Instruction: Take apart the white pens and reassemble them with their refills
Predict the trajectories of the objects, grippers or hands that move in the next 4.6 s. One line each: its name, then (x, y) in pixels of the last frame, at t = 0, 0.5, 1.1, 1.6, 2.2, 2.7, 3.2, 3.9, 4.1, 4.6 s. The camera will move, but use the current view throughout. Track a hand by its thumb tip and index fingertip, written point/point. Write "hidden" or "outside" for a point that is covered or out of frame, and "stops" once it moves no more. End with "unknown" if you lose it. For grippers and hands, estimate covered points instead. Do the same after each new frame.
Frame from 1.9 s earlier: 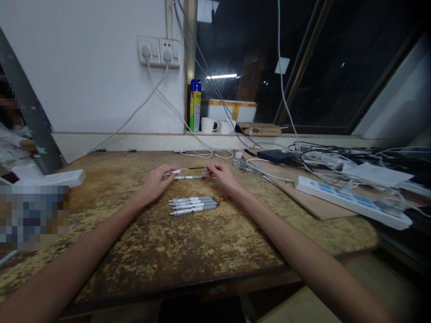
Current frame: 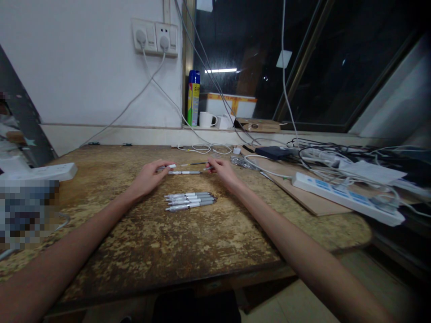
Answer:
thin pen refill: (195, 164) (197, 163) (192, 160) (190, 160) (187, 168) stops
grey pen grip section: (208, 169) (211, 168) (206, 165) (209, 162) (203, 166) (207, 165) (202, 163) (202, 163) stops
right hand: (208, 158)/(206, 167) (211, 155)/(210, 167) (207, 156)/(205, 164) (204, 160)/(203, 161) (194, 168)/(193, 168) (202, 162)/(198, 164) (201, 162)/(199, 161) (203, 162)/(199, 161) (203, 162)/(199, 161) (197, 167)/(194, 164)

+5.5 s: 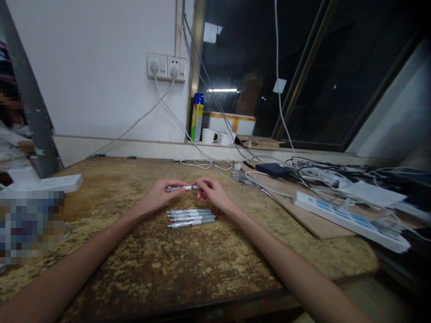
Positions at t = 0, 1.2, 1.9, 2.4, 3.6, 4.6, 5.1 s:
white pen: (185, 188) (183, 187) (184, 187) (184, 186) (215, 177) (221, 175) (221, 175)
left hand: (186, 190)/(191, 188) (186, 189)/(190, 187) (186, 188)/(190, 187) (187, 188)/(188, 185) (181, 182)/(186, 184) (181, 191)/(184, 195) (181, 192)/(184, 196)
right hand: (197, 182)/(193, 186) (197, 183)/(193, 183) (197, 183)/(193, 183) (197, 182)/(192, 181) (224, 160)/(220, 165) (234, 159)/(228, 164) (234, 159)/(229, 163)

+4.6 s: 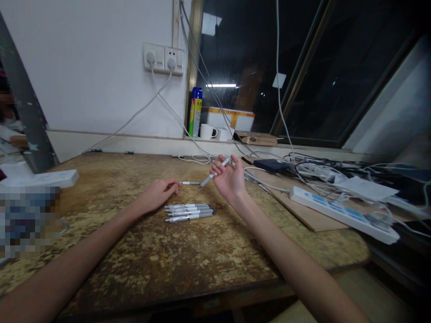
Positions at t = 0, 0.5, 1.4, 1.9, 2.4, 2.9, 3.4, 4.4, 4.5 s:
white pen: (218, 170) (219, 170) (220, 169) (221, 168) (221, 168) (210, 168) (185, 192) (186, 203) (186, 203)
left hand: (179, 186)/(181, 190) (179, 187)/(182, 191) (179, 187)/(181, 194) (180, 188)/(181, 194) (179, 188)/(182, 193) (180, 177)/(184, 173) (180, 192)/(181, 192) (177, 191)/(178, 195) (173, 185)/(174, 184)
right hand: (231, 154)/(226, 159) (232, 154)/(227, 158) (232, 153)/(228, 159) (234, 151)/(229, 158) (235, 151)/(228, 157) (208, 161)/(207, 156) (193, 191)/(195, 197) (198, 188)/(198, 195) (203, 184)/(202, 185)

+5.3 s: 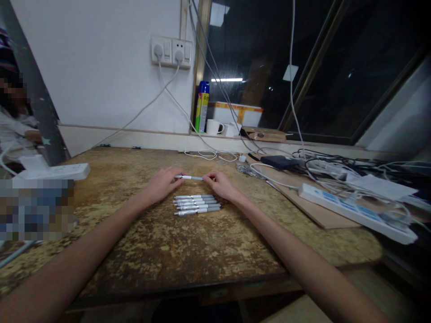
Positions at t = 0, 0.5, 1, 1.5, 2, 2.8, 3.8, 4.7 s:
left hand: (184, 182)/(188, 180) (191, 179)/(190, 182) (192, 177)/(191, 183) (192, 179)/(190, 188) (190, 181)/(187, 192) (189, 179)/(190, 188) (191, 179)/(191, 188) (184, 179)/(192, 178)
right hand: (203, 178)/(203, 183) (199, 178)/(201, 189) (200, 179)/(199, 176) (199, 179)/(198, 184) (198, 182)/(197, 185) (196, 182)/(194, 182) (199, 179)/(197, 182) (205, 174)/(203, 173)

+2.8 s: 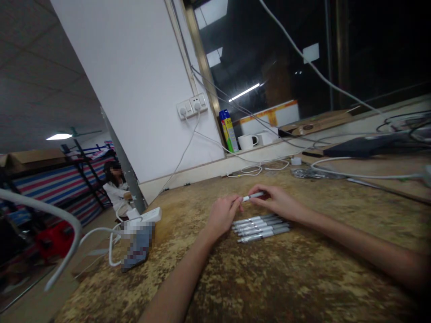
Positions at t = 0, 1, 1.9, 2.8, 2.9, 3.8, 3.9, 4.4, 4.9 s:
white pen: (246, 198) (245, 200) (235, 197) (231, 199) (235, 198) (228, 195) (227, 195) stops
thin pen refill: hidden hidden (246, 193) (242, 194) (247, 194) (251, 185) (252, 184) (246, 183) (247, 186)
grey pen grip section: hidden hidden (261, 186) (267, 186) (269, 188) (271, 189) (271, 189) (264, 189) (266, 192)
left hand: (241, 198)/(246, 207) (243, 198)/(247, 207) (236, 200)/(244, 196) (233, 199)/(241, 196) (234, 200)/(242, 197) (230, 195)/(234, 191) (231, 196)/(235, 192) (233, 196)/(233, 192) (234, 199)/(232, 194)
right hand: (249, 200)/(248, 200) (252, 196)/(251, 200) (256, 189)/(254, 188) (266, 184)/(264, 184) (265, 185)/(263, 186) (265, 178)/(267, 189) (266, 176)/(268, 188) (260, 182)/(262, 186) (260, 185)/(260, 186)

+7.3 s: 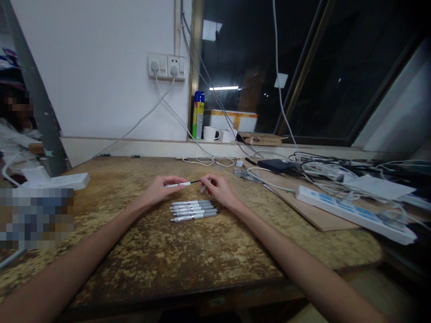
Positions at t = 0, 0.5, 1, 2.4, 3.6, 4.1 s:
grey pen grip section: (204, 188) (207, 181) (209, 178) (208, 176) hidden hidden
right hand: (201, 178)/(201, 187) (201, 181)/(200, 185) (211, 177)/(207, 175) (210, 175)/(207, 173) (201, 178)/(197, 184) (201, 178)/(197, 181)

